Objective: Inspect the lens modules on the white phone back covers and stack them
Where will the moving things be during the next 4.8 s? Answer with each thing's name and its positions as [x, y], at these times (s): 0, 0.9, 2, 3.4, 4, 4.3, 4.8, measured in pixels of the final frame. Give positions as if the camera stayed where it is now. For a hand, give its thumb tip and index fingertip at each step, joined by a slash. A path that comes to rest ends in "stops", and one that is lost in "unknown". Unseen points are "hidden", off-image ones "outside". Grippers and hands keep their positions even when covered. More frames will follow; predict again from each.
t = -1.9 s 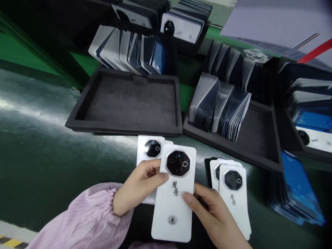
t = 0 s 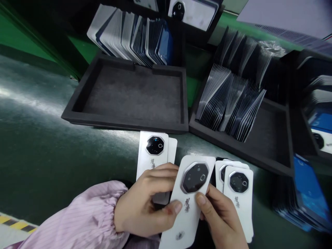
white phone back cover with black lens module: [187, 204] [191, 207] [192, 202] [191, 204] [189, 208] [189, 210] [198, 217]
left hand: [185, 201]/[201, 208] [196, 216]/[206, 217] [190, 201]/[190, 224] [189, 196]/[205, 193] [188, 194]/[196, 189] [188, 196]/[197, 192] [195, 203]/[208, 197]
right hand: [195, 189]/[184, 191] [196, 191]/[183, 191] [198, 195]/[188, 194] [194, 207]/[190, 206] outside/[194, 228] outside/[190, 230] [230, 218]/[212, 186]

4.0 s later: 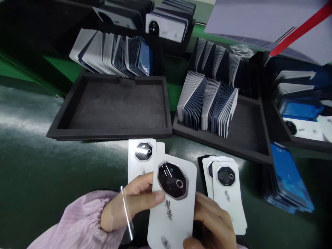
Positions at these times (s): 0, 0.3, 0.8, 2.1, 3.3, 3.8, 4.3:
white phone back cover with black lens module: [171, 206] [171, 208] [179, 213] [183, 210] [182, 212] [181, 210] [180, 210]
left hand: [168, 192]/[177, 187] [169, 194]/[179, 190] [176, 200]/[189, 193] [183, 200]/[198, 196] [180, 203]/[192, 197] [181, 201]/[192, 201] [176, 201]/[187, 199]
right hand: [182, 243]/[178, 224] [182, 245]/[175, 227] [206, 208]/[190, 181] [201, 187]/[192, 190] [198, 203]/[197, 188] [196, 190]/[186, 181] [195, 194]/[185, 186]

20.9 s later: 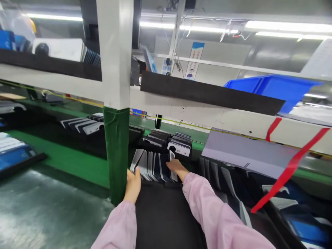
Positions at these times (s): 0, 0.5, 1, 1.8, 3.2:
white phone back cover with black lens module: [173, 165] [174, 160] [175, 164] [177, 171] [177, 171]
left hand: [138, 162]/[133, 158] [147, 161]/[144, 157] [142, 159]/[138, 155] outside/[157, 243] outside

